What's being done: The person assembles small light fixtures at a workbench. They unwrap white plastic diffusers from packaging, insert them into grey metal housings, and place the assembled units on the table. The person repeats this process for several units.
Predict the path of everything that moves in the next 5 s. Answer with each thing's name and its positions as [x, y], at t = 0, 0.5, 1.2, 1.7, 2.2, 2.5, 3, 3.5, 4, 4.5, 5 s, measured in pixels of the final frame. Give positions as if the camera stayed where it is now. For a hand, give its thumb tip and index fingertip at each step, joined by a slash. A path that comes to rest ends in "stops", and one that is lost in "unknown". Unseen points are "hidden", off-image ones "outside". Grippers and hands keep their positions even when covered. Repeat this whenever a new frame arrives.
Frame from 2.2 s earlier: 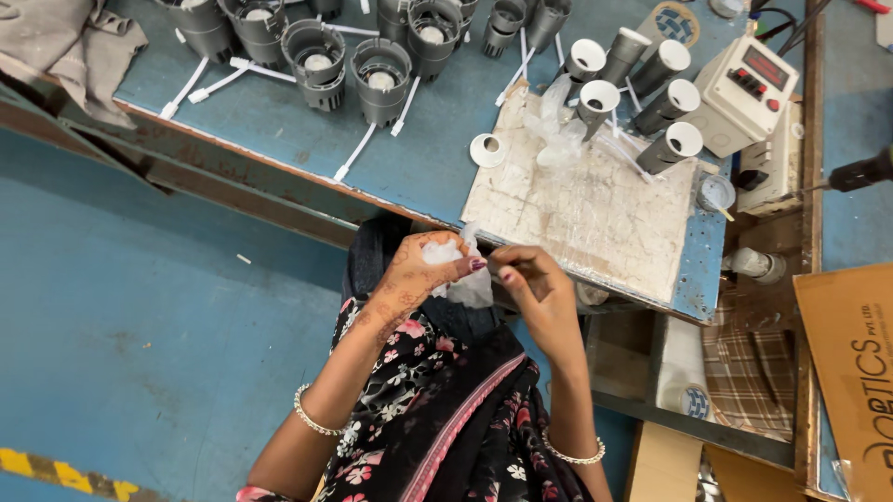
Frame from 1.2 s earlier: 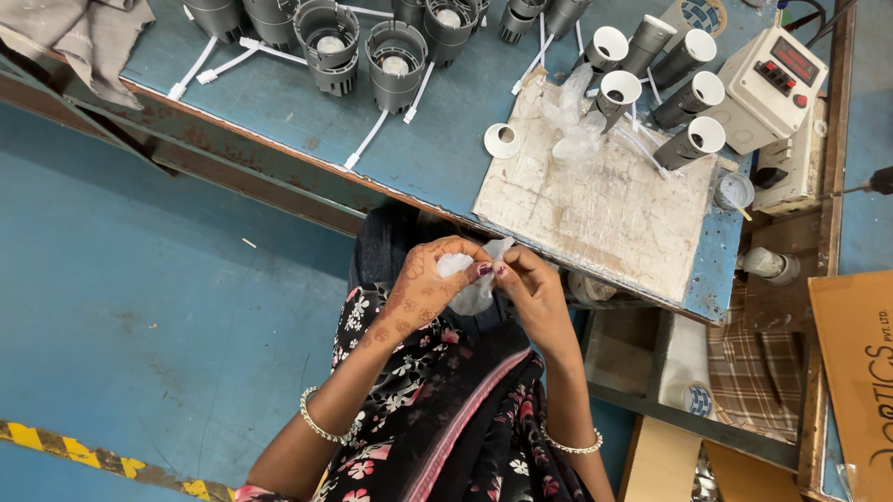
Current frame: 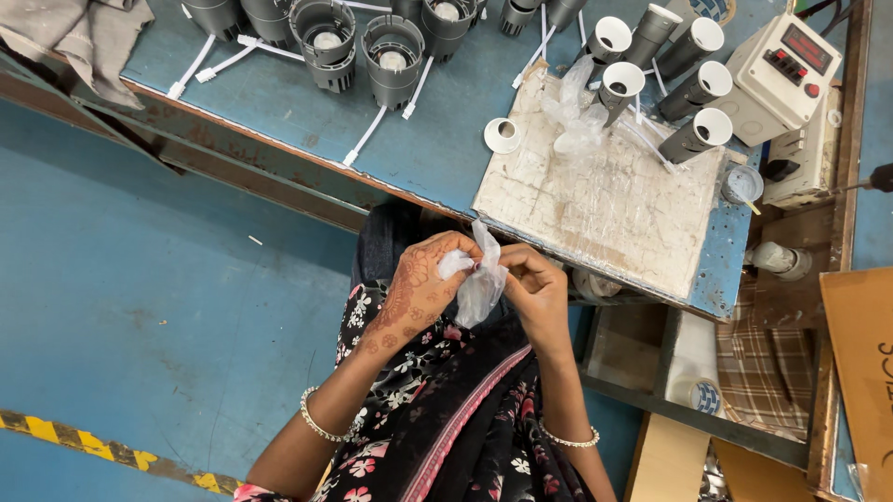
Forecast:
clear plastic bag: [480, 283] [485, 283] [482, 278] [472, 289] [482, 270] [489, 281] [523, 269] [383, 199] [370, 277] [474, 317] [461, 306]
clear plastic bag: [579, 134] [579, 134] [579, 134] [579, 134] [579, 134] [579, 134] [579, 134] [579, 134] [577, 149] [556, 217] [519, 253]
crumpled plastic wad: [453, 264] [455, 269] [428, 272] [451, 277] [457, 284] [497, 343] [421, 243] [334, 242] [326, 234] [461, 257] [436, 243]
white plastic diffuser: hidden hidden [473, 292] [472, 282] [470, 273] [470, 269] [487, 251] [515, 178] [509, 164] stops
white plastic diffuser: hidden hidden hidden hidden hidden hidden hidden hidden hidden [535, 223] [482, 245]
left hand: [475, 270]/[473, 257] [473, 281]/[472, 262] [445, 281]/[447, 262] [475, 280]/[464, 257] [473, 280]/[469, 269] [512, 338]/[518, 320] [452, 233]/[452, 230] [346, 226]/[346, 213] [349, 242]/[366, 211] [496, 256]/[493, 240] [483, 253]/[497, 251]
right hand: [496, 271]/[494, 262] [508, 276]/[506, 262] [524, 272]/[512, 268] [491, 285]/[492, 271] [491, 302]/[485, 292] [492, 306]/[486, 289] [501, 276]/[501, 252] [514, 167]/[526, 158] [549, 160]/[572, 155] [547, 219]/[549, 211] [551, 240]/[532, 252]

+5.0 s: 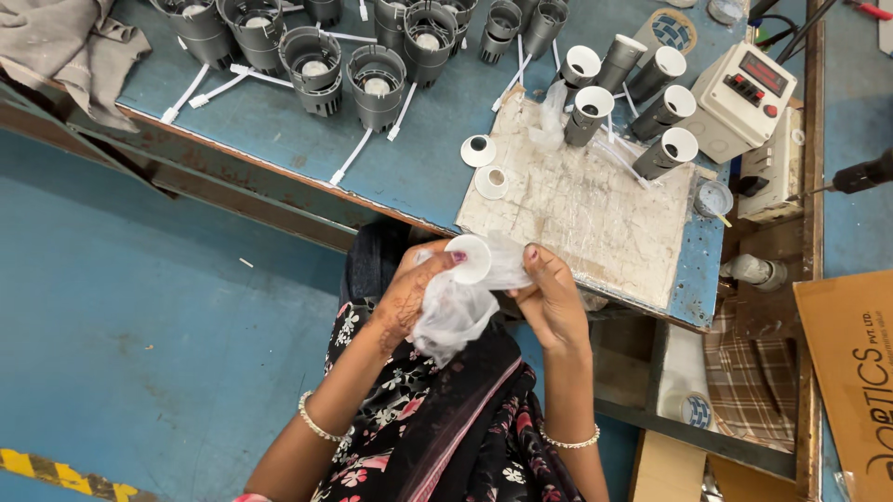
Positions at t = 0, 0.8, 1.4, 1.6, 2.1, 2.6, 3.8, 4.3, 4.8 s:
clear plastic bag: [449, 318] [443, 326] [438, 332] [424, 338] [448, 333] [447, 325] [390, 304] [434, 323] [418, 342]
clear plastic bag: [500, 262] [452, 276] [479, 272] [483, 266] [471, 262] [474, 260] hidden hidden hidden
clear plastic bag: [550, 116] [550, 116] [550, 116] [550, 116] [550, 116] [550, 116] [552, 122] [499, 260] [488, 309]
crumpled plastic wad: [423, 258] [417, 263] [412, 267] [400, 269] [411, 271] hidden hidden hidden hidden
white plastic diffuser: [467, 258] [459, 269] [452, 279] [448, 275] [455, 261] [461, 248] [519, 167] stops
white plastic diffuser: hidden hidden hidden hidden hidden hidden hidden [474, 251] [466, 271]
left hand: [468, 265]/[481, 263] [451, 261]/[447, 256] [448, 267]/[460, 262] [439, 277]/[449, 269] [447, 271]/[446, 257] [449, 269]/[452, 257] [392, 246]/[399, 234] [457, 253]/[465, 245] [456, 280]/[456, 264]
right hand: [533, 251]/[516, 263] [461, 327]/[485, 330] [489, 295]/[485, 287] [525, 270]/[517, 280] [497, 283]/[479, 276] [484, 265]/[490, 261] [552, 149]/[557, 138] [539, 281]/[532, 257] [529, 282]/[507, 281]

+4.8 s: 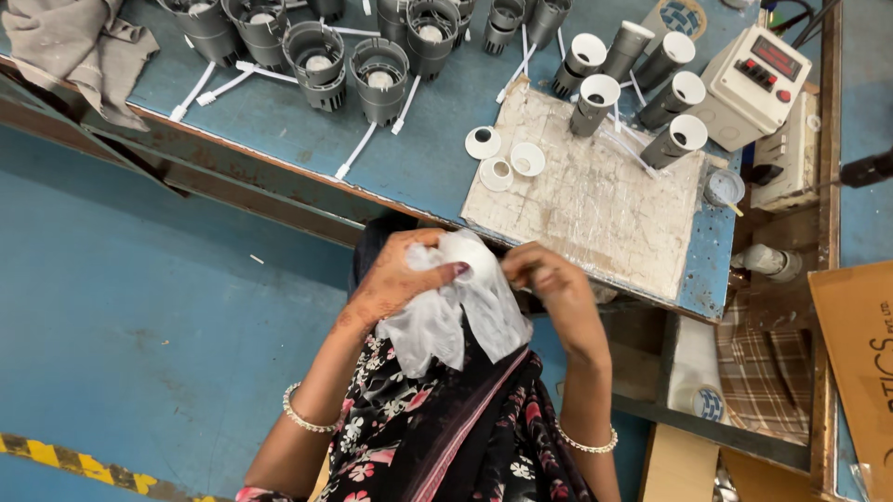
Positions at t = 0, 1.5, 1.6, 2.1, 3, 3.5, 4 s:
clear plastic bag: [423, 332] [438, 338] [439, 337] [416, 288] [422, 277] [511, 279] [630, 272]
clear plastic bag: [487, 297] [464, 291] [461, 287] [446, 238] hidden hidden hidden
white plastic diffuser: [472, 262] [471, 275] [470, 270] [526, 226] [542, 191] stops
left hand: [461, 270]/[462, 255] [460, 258]/[470, 238] [456, 253]/[465, 238] [395, 219]/[412, 220] [419, 246]/[461, 243] [513, 277]/[522, 261] [630, 232]/[645, 235]
right hand: [535, 274]/[513, 273] [476, 311]/[478, 289] [475, 306]/[474, 285] [524, 252]/[522, 247] [412, 292]/[426, 280] [519, 262]/[531, 223] [621, 300]/[638, 260]

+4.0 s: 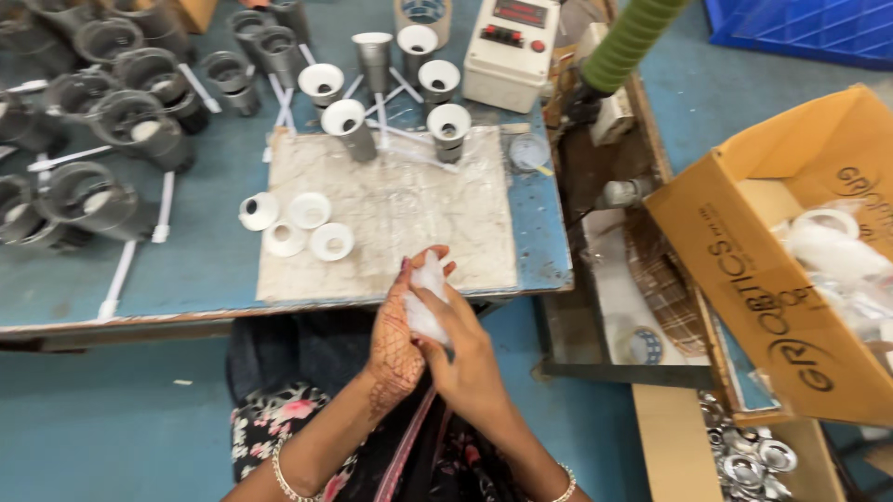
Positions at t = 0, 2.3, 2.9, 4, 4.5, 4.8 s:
white plastic diffuser: [331, 243] [331, 243] [331, 243] [378, 281] [394, 302] [388, 293]
small grey housing with wire: [233, 84] [233, 84] [233, 84] [140, 113] [248, 326] [326, 297]
left hand: [404, 262]/[438, 249] [542, 250]/[540, 248] [402, 234]/[396, 233] [190, 81]/[137, 66] [304, 335]/[273, 288] [361, 312]/[346, 266]
right hand: [422, 335]/[421, 288] [542, 9]/[545, 8] [698, 99]/[699, 96] [390, 292]/[374, 266] [423, 307]/[396, 272] [399, 308]/[389, 260]

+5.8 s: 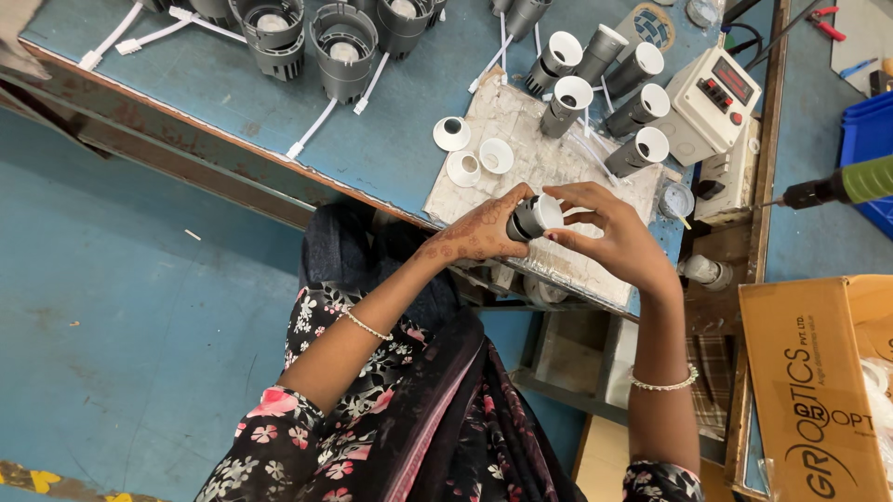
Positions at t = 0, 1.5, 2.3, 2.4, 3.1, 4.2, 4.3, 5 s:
white plastic diffuser: [547, 215] [541, 217] [538, 219] [539, 218] [536, 215] [529, 200] stops
small grey housing with wire: [527, 220] [524, 222] [520, 224] [522, 224] [519, 221] [501, 207] stops
left hand: [524, 254]/[533, 203] [522, 258]/[530, 203] [523, 258]/[528, 200] [522, 257]/[528, 202] [521, 255]/[527, 199] [525, 231]/[514, 181] [525, 232]/[512, 182] [525, 233]/[513, 188]
right hand: [548, 239]/[545, 189] [548, 242]/[539, 195] [543, 243]/[536, 199] [542, 241]/[535, 199] [542, 239]/[529, 193] [528, 221]/[524, 177] [526, 220]/[523, 177] [519, 221]/[521, 177]

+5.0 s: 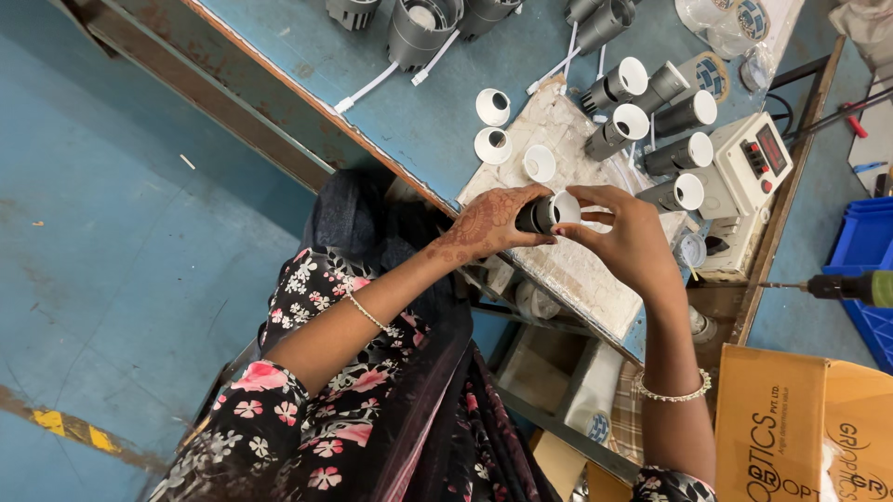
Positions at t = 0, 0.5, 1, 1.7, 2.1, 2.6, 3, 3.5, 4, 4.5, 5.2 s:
white plastic diffuser: [539, 163] [539, 163] [539, 163] [539, 163] [539, 163] [548, 184] [563, 183] [577, 178] [607, 190] [611, 203] [614, 215]
white plastic diffuser: [564, 211] [562, 211] [559, 214] [548, 119] [577, 25] [489, 57] stops
small grey housing with wire: [539, 215] [538, 216] [535, 217] [539, 150] [561, 47] [545, 51] [532, 55] [517, 59] stops
small grey housing with wire: [604, 25] [604, 25] [604, 25] [604, 25] [604, 25] [604, 25] [586, 13] outside [550, 200] [544, 214] [546, 213]
left hand: [555, 245]/[551, 198] [558, 247]/[551, 195] [557, 244]/[553, 193] [551, 160]/[545, 110] [570, 56]/[565, 11] [595, 48]/outside [583, 30]/[579, 3] outside [553, 228]/[563, 173] [541, 247]/[552, 191] [538, 246]/[557, 201]
right hand: [556, 232]/[567, 189] [556, 238]/[558, 187] [553, 236]/[563, 188] [615, 245]/[623, 234] [579, 219]/[584, 208] [532, 207]/[542, 187] [537, 206]/[549, 195] [558, 189]/[564, 188] [617, 207]/[600, 189] [631, 221]/[603, 190] [635, 223]/[620, 211]

